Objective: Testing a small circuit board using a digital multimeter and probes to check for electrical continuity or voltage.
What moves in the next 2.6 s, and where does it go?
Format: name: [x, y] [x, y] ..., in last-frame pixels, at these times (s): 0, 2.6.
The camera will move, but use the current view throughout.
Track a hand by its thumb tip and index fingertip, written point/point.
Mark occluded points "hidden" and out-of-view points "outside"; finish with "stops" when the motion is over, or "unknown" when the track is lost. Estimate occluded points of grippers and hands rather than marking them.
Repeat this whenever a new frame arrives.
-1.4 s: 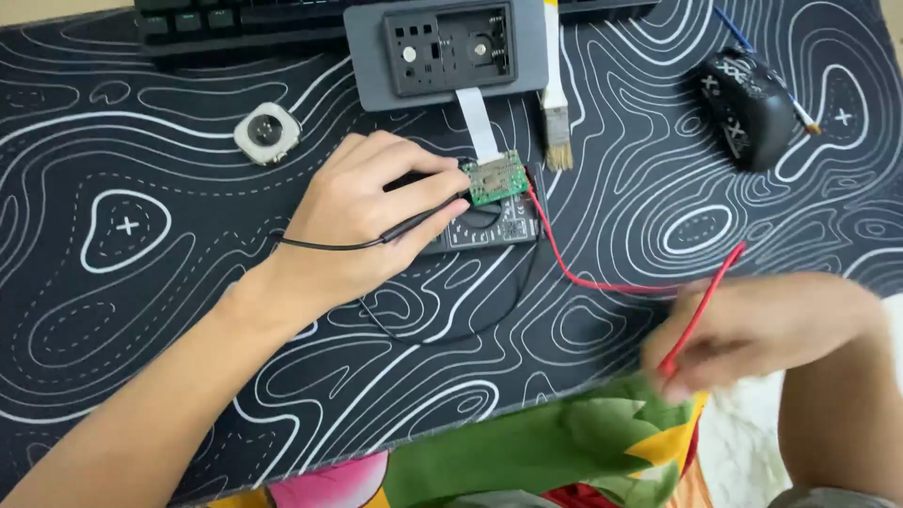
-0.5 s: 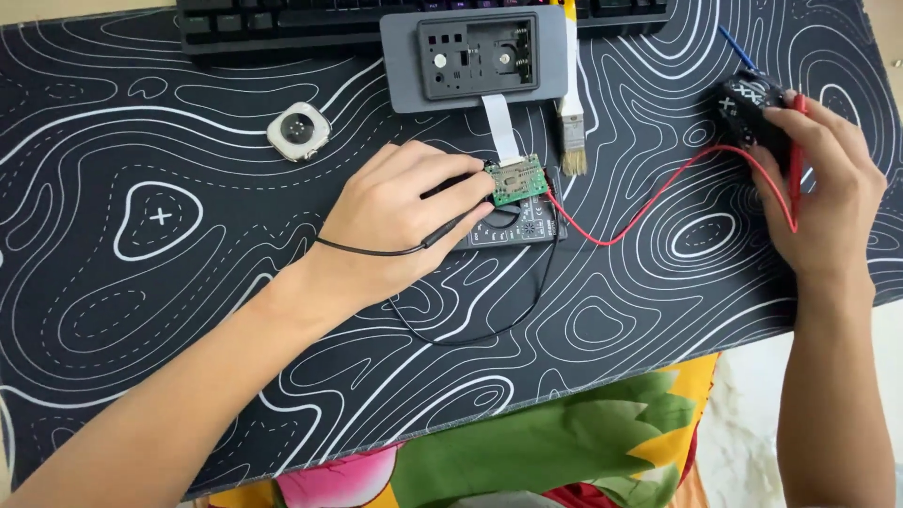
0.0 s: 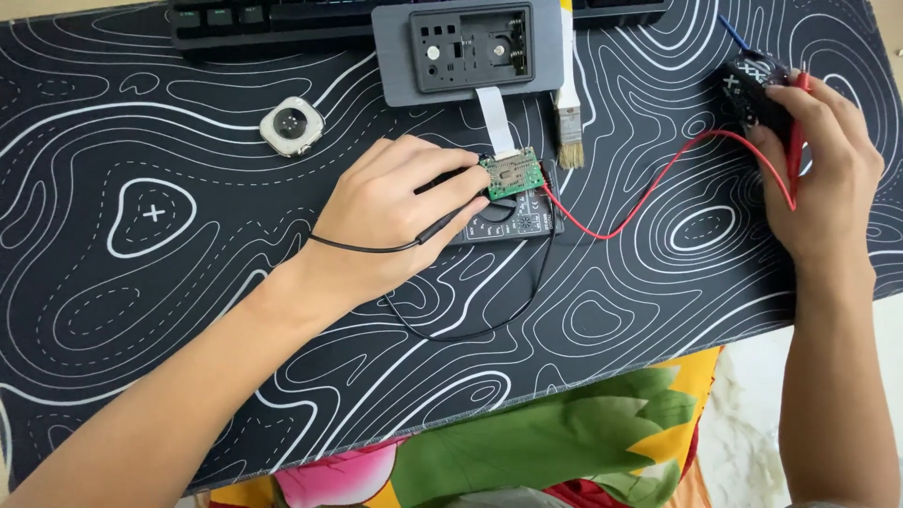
red multimeter probe: [797, 127] [774, 76]
right hand: [759, 126]/[773, 90] [725, 84]/[741, 52]

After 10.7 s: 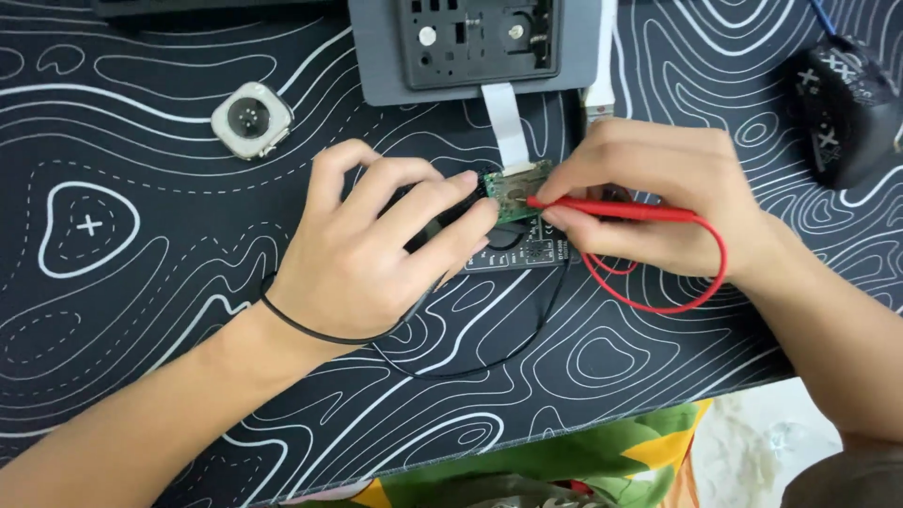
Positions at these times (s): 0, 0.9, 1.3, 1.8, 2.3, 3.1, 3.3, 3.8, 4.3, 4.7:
black multimeter probe: [430, 286] [420, 233] [428, 234] [436, 197] [465, 205] [445, 222] stops
left hand: [486, 215]/[487, 211] [475, 225]/[488, 205] [479, 223]/[489, 200] [505, 201]/[497, 185] [515, 213]/[504, 211] [499, 221]/[496, 214] stops

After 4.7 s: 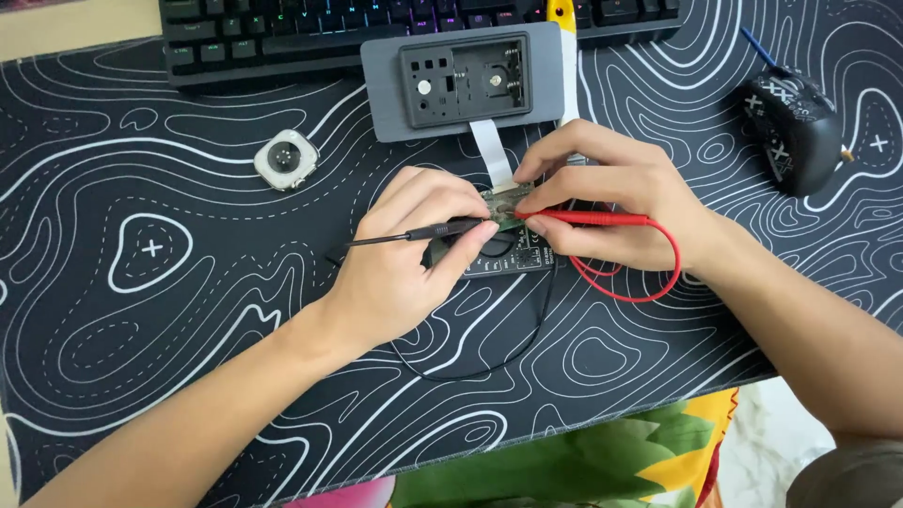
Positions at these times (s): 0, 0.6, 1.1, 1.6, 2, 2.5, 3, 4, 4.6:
red multimeter probe: [583, 217] [584, 213] [578, 214] [583, 206] [582, 207] [592, 205] [584, 212] [598, 198] [563, 187]
black multimeter probe: [446, 229] [449, 235] [452, 239] [450, 240] [449, 241] [457, 241] [442, 242] [431, 245] [431, 246]
right hand: [529, 220]/[521, 213] [529, 217]/[521, 212] [524, 225]/[515, 208] [536, 221]/[520, 205] [538, 223]/[520, 204] [541, 216]/[526, 202] [535, 223]/[521, 205] [546, 209]/[538, 182] [522, 240]/[517, 186]

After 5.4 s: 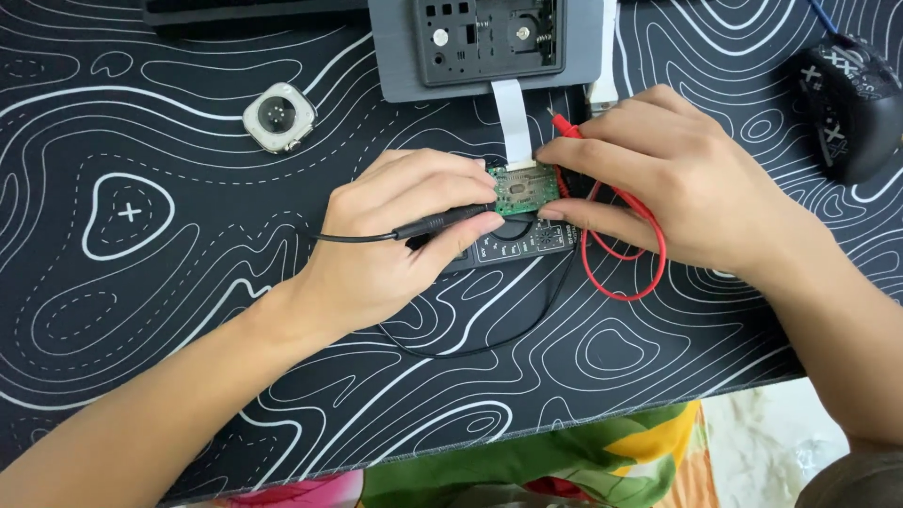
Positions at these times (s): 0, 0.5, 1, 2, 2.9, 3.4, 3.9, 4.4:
red multimeter probe: [598, 164] [604, 165] [602, 165] [601, 172] [644, 183] [627, 186] [625, 182] [632, 174]
black multimeter probe: [440, 222] [430, 201] [437, 207] [423, 152] [439, 179] [437, 182] [444, 194] [436, 193]
left hand: [496, 220]/[494, 202] [486, 205]/[483, 193] [495, 211]/[493, 198] [492, 172]/[494, 174] [496, 186]/[501, 177] [494, 188]/[499, 182] [498, 199]/[503, 193] [497, 195]/[502, 189]
right hand: [548, 215]/[545, 160] [555, 210]/[550, 154] [555, 214]/[548, 152] [554, 219]/[550, 157] [581, 201]/[567, 174] [565, 204]/[550, 189] [562, 201]/[548, 186] [566, 190]/[556, 176]

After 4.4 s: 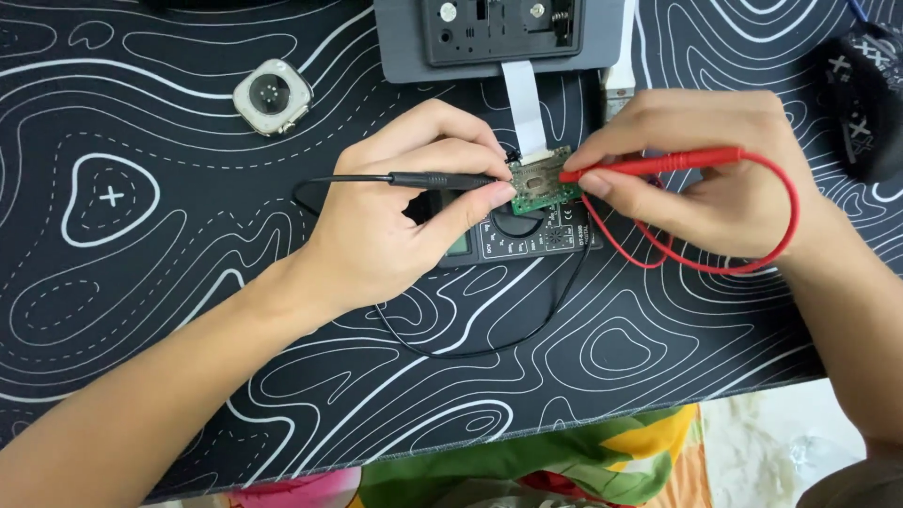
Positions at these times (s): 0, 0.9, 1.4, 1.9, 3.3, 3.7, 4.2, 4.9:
red multimeter probe: [653, 165] [663, 154] [663, 158] [668, 156] [665, 152] [664, 147] [652, 139] [645, 148]
right hand: [581, 181]/[570, 165] [601, 164]/[593, 166] [596, 169]/[582, 162] [603, 158]/[589, 161] [610, 174]/[582, 153] [609, 169]/[582, 151] [607, 168]/[585, 134] [592, 173]/[574, 140]

